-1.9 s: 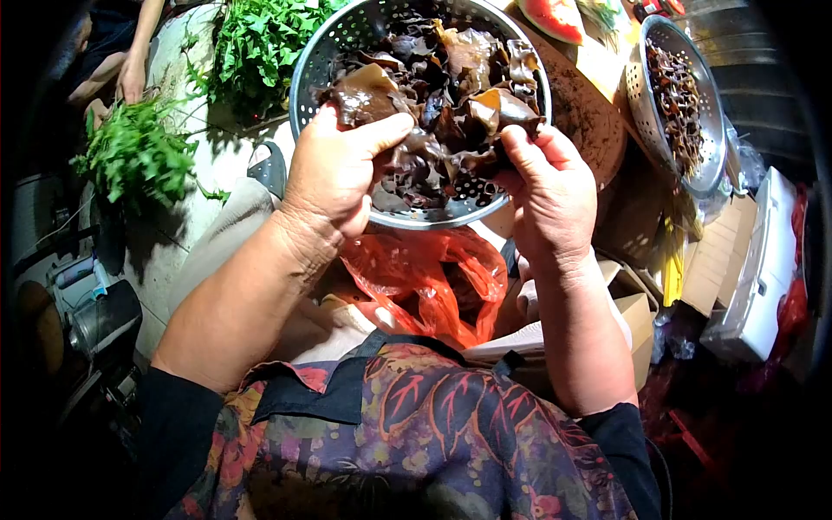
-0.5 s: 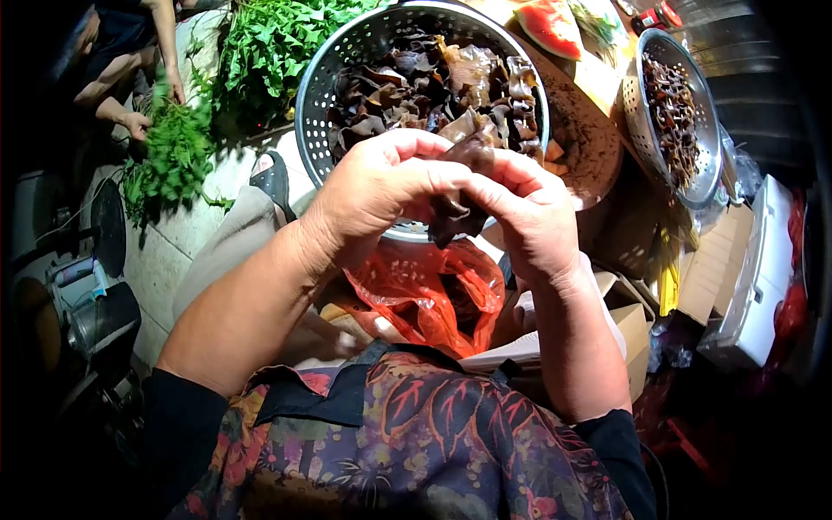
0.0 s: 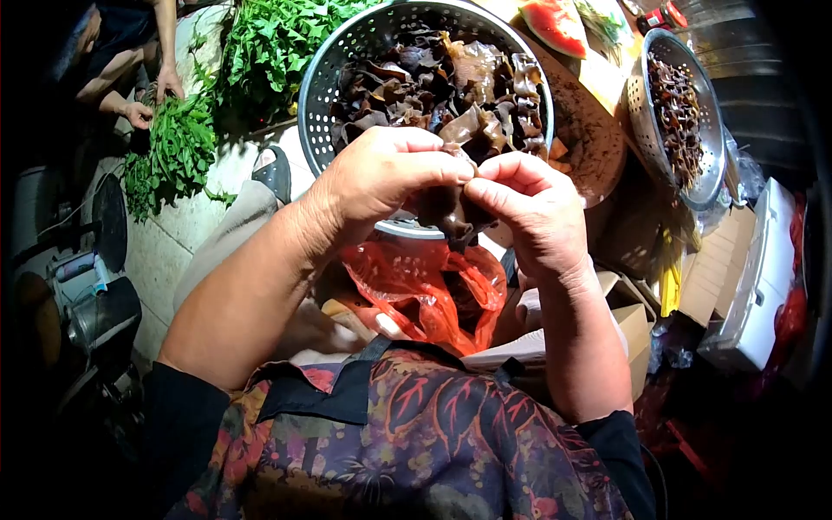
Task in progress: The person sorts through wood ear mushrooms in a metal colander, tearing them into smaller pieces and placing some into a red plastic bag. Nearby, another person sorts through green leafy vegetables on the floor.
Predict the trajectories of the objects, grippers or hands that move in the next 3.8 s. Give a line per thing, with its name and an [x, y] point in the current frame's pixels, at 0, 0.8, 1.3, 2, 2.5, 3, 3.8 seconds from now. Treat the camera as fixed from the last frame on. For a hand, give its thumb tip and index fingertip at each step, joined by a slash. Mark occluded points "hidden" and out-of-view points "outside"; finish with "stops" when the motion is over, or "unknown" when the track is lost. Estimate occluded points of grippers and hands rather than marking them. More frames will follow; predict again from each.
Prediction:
dark brown wood ear mushroom: [455, 205] [460, 195] [454, 182] [464, 201] [480, 181] [471, 198] [473, 200]
left hand: [459, 169]/[463, 179] [467, 156]/[477, 162] [455, 157]/[466, 147] [415, 101]/[421, 100] [473, 165]/[476, 164] [471, 173]/[463, 191] [463, 172]/[464, 193]
right hand: [477, 184]/[478, 175] [489, 167]/[492, 163] [486, 175]/[485, 171] [491, 168]/[492, 167] [507, 160]/[502, 151] [478, 184]/[475, 176] [472, 189]/[471, 178]

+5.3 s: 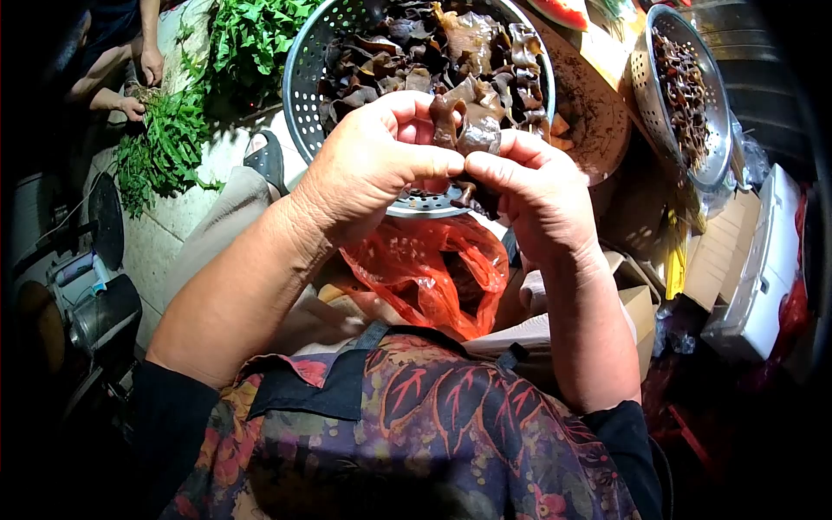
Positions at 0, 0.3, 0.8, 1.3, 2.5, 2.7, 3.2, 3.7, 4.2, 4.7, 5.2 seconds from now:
dark brown wood ear mushroom: [471, 135] [481, 124] [548, 108] [474, 129] [441, 151] hidden hidden hidden hidden hidden hidden
large amber wood ear mushroom: [468, 39] [468, 39] [468, 39] [468, 39] [468, 39] [468, 39] [468, 39] [467, 29] [435, 54] [440, 56] [470, 117]
left hand: [460, 157]/[458, 119] [459, 142]/[457, 110] [427, 125]/[417, 97] [388, 181]/[386, 170] [384, 131]/[396, 118] [389, 176]/[412, 151] [403, 194]/[397, 195] [425, 184]/[422, 178] [414, 58]/[437, 83] [411, 40]/[413, 7] [444, 86]/[475, 57]
right hand: [480, 156]/[482, 155] [488, 139]/[483, 138] [533, 123]/[530, 111] [480, 164]/[482, 152] [472, 193]/[463, 161] [458, 160]/[465, 109] [421, 136]/[414, 104] [464, 65]/[469, 50] [455, 52]/[453, 38] [458, 118]/[451, 99] [532, 113]/[516, 106]

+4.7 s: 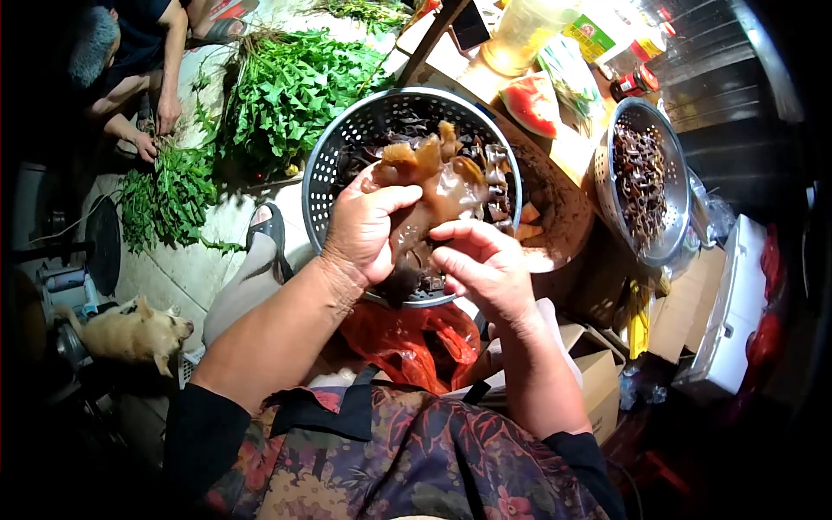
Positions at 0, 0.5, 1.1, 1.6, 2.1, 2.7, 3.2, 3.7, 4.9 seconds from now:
large amber wood ear mushroom: [432, 198] [449, 247] [435, 265] [430, 275] [435, 270] [443, 270] [440, 267] [450, 280] [390, 232]
left hand: [413, 190]/[416, 158] [433, 235]/[456, 207] [446, 259]/[453, 244] [445, 263]/[452, 262] [441, 240]/[465, 244] [462, 262]/[465, 261] [444, 237]/[457, 240] [458, 283]/[465, 267] [413, 235]/[414, 221]
right hand: [441, 256]/[437, 237] [491, 249]/[482, 241] [461, 263]/[458, 251] [460, 268]/[461, 262] [485, 254]/[470, 239] [489, 249]/[483, 244] [491, 249]/[482, 245] [489, 248]/[490, 234] [490, 251]/[496, 214]

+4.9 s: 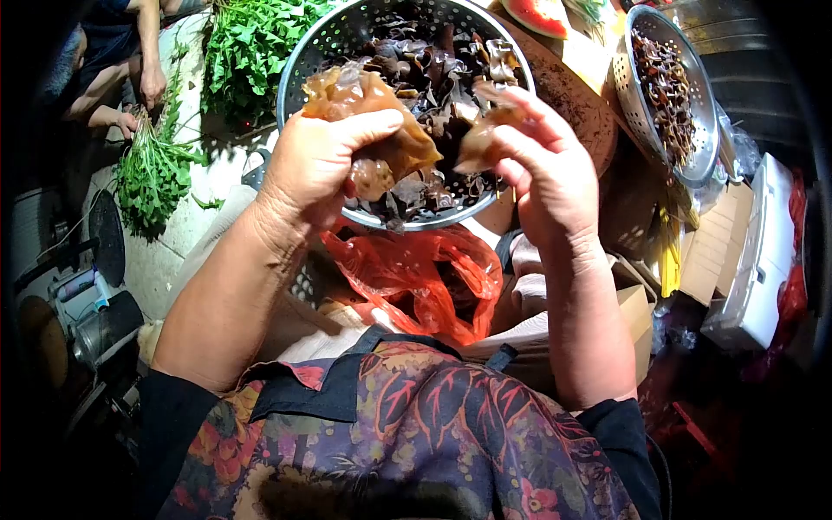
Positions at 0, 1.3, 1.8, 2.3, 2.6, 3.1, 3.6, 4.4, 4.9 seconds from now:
large amber wood ear mushroom: [372, 127] [423, 197] [427, 189] [436, 173] [448, 165] [451, 174] [457, 193] [451, 200] [454, 177]
left hand: [397, 119]/[398, 107] [448, 192]/[459, 189] [446, 183]/[460, 178] [434, 155]/[455, 148] [453, 157]/[466, 152] [476, 155]/[474, 149] [442, 131]/[455, 146] [455, 162]/[461, 173] [440, 124]/[458, 141]
right hand: [502, 135]/[505, 96] [472, 175]/[465, 161] [481, 144]/[472, 142] [594, 98]/[596, 82] [482, 153]/[473, 139] [477, 163]/[470, 153] [475, 155]/[469, 151] [479, 153]/[469, 148] [489, 156]/[475, 159]

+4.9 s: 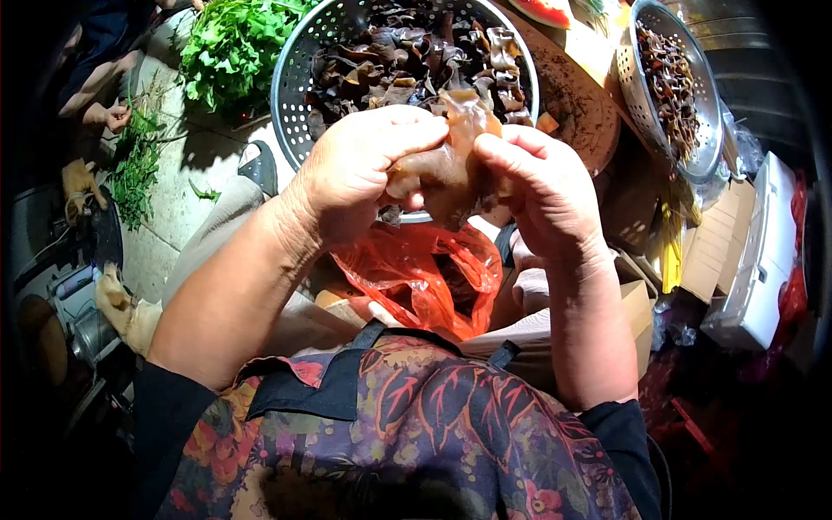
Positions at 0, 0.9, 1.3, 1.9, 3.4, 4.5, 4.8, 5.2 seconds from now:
large amber wood ear mushroom: [452, 166] [458, 164] [449, 178] [432, 169] [445, 133] [442, 180] stops
left hand: [438, 111]/[456, 129] [450, 158]/[457, 152] [454, 190]/[462, 177] [409, 152]/[422, 150] [388, 115]/[411, 107] [531, 116]/[541, 109] [366, 17]/[402, 26] [366, 131]/[367, 113]
right hand: [489, 145]/[475, 149] [495, 137]/[476, 129] [474, 157]/[466, 132] [536, 108]/[533, 88] [507, 122]/[514, 83] [633, 139]/[632, 114] [546, 138]/[542, 118] [465, 176]/[465, 141]

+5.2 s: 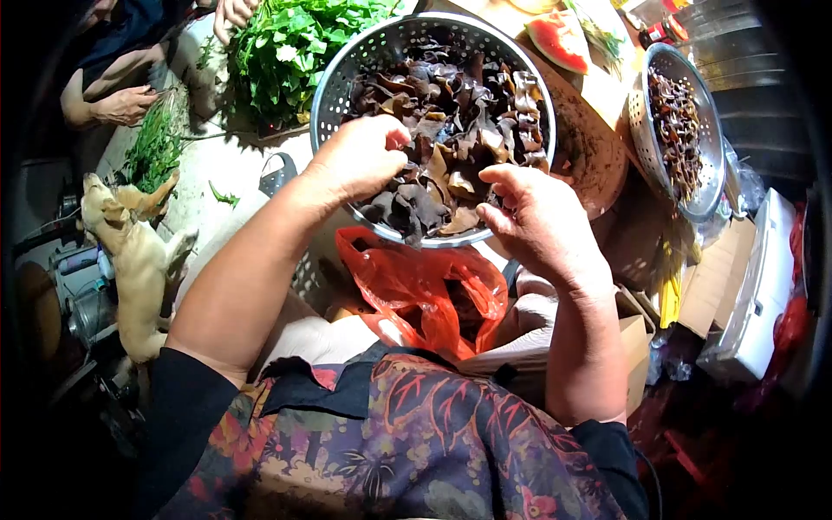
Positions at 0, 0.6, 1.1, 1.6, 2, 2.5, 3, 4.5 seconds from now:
small amber mushroom piece: hidden hidden hidden hidden [431, 119] [427, 131] [472, 145] [461, 120]
left hand: [400, 158]/[402, 141] [419, 141]/[435, 135] [389, 163]/[403, 156] [392, 85]/[399, 53] [418, 125]/[417, 127] [412, 136]/[425, 129] [439, 154]/[447, 152] [375, 125]/[386, 122]
right hand: [489, 208]/[491, 177] [494, 218]/[495, 191] [484, 221]/[481, 191] [488, 221]/[488, 200] [493, 219]/[490, 206] [469, 198]/[473, 166] [491, 154]/[491, 145] [487, 146]/[486, 110]

